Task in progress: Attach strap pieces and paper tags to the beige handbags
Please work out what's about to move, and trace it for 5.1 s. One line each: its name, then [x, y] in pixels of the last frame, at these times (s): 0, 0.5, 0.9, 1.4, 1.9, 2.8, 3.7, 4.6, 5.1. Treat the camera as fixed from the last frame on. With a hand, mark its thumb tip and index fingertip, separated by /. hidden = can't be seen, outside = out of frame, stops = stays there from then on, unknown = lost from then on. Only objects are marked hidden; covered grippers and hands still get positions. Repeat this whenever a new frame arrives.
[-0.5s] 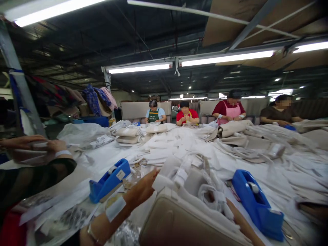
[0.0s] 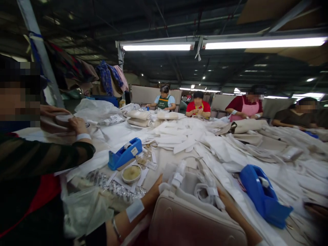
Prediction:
beige handbag with wrapped handles: [194, 220] [194, 205] [195, 203] [206, 202] [216, 200] [206, 206] [196, 196] [192, 198] [193, 197]
coiled strap wrapped in white: [206, 194] [202, 177] hidden hidden hidden hidden hidden hidden hidden
left hand: [173, 181]/[174, 175] [170, 168]/[170, 167] [164, 177]/[165, 171] [207, 183]/[203, 187] [209, 186]/[200, 184] [210, 187]/[204, 188] [176, 184]/[169, 170] [175, 185]/[169, 176] [173, 183]/[166, 181]

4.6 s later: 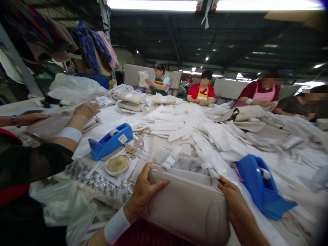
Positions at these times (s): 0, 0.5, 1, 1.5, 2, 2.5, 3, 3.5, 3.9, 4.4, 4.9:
beige handbag with wrapped handles: [186, 205] [185, 205] [183, 203] [184, 203] [186, 203] [186, 205] [196, 203] [205, 200] [208, 199] [203, 197] [195, 200]
left hand: [166, 181]/[159, 170] [164, 178]/[156, 176] [164, 178]/[157, 176] [163, 177]/[155, 171] [163, 176]/[153, 168] [207, 211]/[203, 184] [208, 193]/[202, 187] [202, 184]/[195, 180] [203, 189]/[198, 183] [209, 191]/[203, 189] [206, 194]/[204, 192]
right hand: [212, 183]/[213, 180] [213, 189]/[209, 186] [209, 177]/[203, 176] [214, 176]/[213, 181] [223, 179]/[219, 187] [227, 184]/[218, 188] [251, 201]/[237, 192] [235, 234]/[227, 205] [235, 217]/[218, 205] [216, 203]/[207, 196] [215, 202]/[212, 184]

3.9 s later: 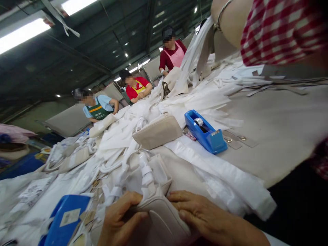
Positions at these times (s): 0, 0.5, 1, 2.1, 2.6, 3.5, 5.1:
beige handbag with wrapped handles: [151, 220] [150, 220] [143, 234] outside outside outside outside
left hand: [145, 211]/[142, 206] [149, 210]/[145, 211] [150, 213]/[150, 212] [150, 203]/[137, 219] [153, 199]/[142, 206] [151, 192]/[152, 202] [90, 245]/[105, 235]
right hand: [179, 212]/[163, 214] [170, 205]/[160, 206] [174, 200]/[159, 188] [173, 195]/[169, 199] [164, 200]/[162, 199] [159, 203]/[157, 198] unknown

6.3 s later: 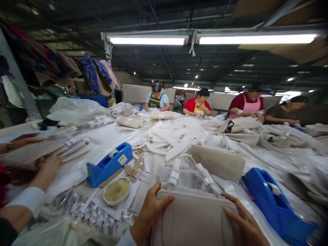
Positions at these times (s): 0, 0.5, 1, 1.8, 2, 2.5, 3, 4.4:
beige handbag with wrapped handles: [195, 220] [190, 213] [189, 215] [192, 220] [190, 222] [191, 219] stops
coiled strap wrapped in white: [203, 184] [201, 183] [200, 187] [201, 186] [199, 184] [185, 187] [179, 179] [177, 179]
left hand: [174, 197]/[170, 189] [173, 185]/[167, 185] [169, 186]/[165, 190] [192, 207]/[194, 196] [193, 207]/[194, 197] [178, 197]/[186, 192] [172, 178]/[170, 169] [171, 170]/[175, 160]
right hand: [228, 206]/[223, 196] [215, 197]/[213, 198] [212, 200]/[212, 203] [203, 183]/[205, 183] [202, 182]/[200, 183] [187, 180]/[183, 180] [186, 184]/[178, 175] [184, 185]/[176, 173]

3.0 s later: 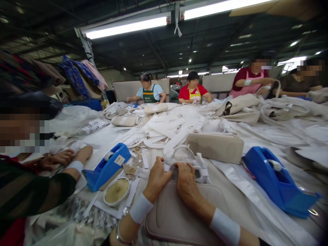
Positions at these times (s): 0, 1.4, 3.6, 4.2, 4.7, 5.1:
coiled strap wrapped in white: [175, 171] [174, 171] hidden hidden [195, 170] [195, 170]
paper hang tag with string: hidden hidden hidden hidden [150, 132] [215, 155]
left hand: [168, 171]/[166, 163] [166, 164]/[169, 153] unknown
right hand: [183, 175]/[174, 167] [181, 176]/[172, 165] [154, 147]/[150, 147] [125, 145]/[128, 145] [151, 124]/[150, 119] [209, 134]/[202, 133]

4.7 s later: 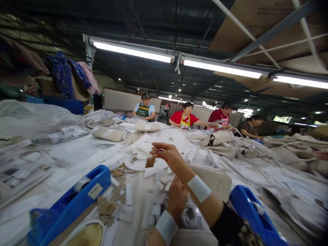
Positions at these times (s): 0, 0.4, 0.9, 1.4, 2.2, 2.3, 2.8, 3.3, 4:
paper hang tag with string: [150, 162] [218, 200] [198, 198] [199, 196] [192, 169] [191, 171] [181, 182] [181, 182] [178, 182]
left hand: [188, 181]/[187, 178] [189, 182]/[191, 180] [198, 188]/[195, 182] [185, 175]/[185, 176] [181, 175]/[179, 176] [182, 176]/[180, 180] [180, 183]/[179, 183] [182, 185]/[176, 180] [179, 191]/[176, 180]
right hand: [154, 153]/[152, 146] [211, 174]/[204, 171] [195, 173]/[197, 178] [191, 180]/[187, 182] [191, 161]/[192, 164] [192, 160]/[192, 162] [178, 176]/[181, 177] unknown

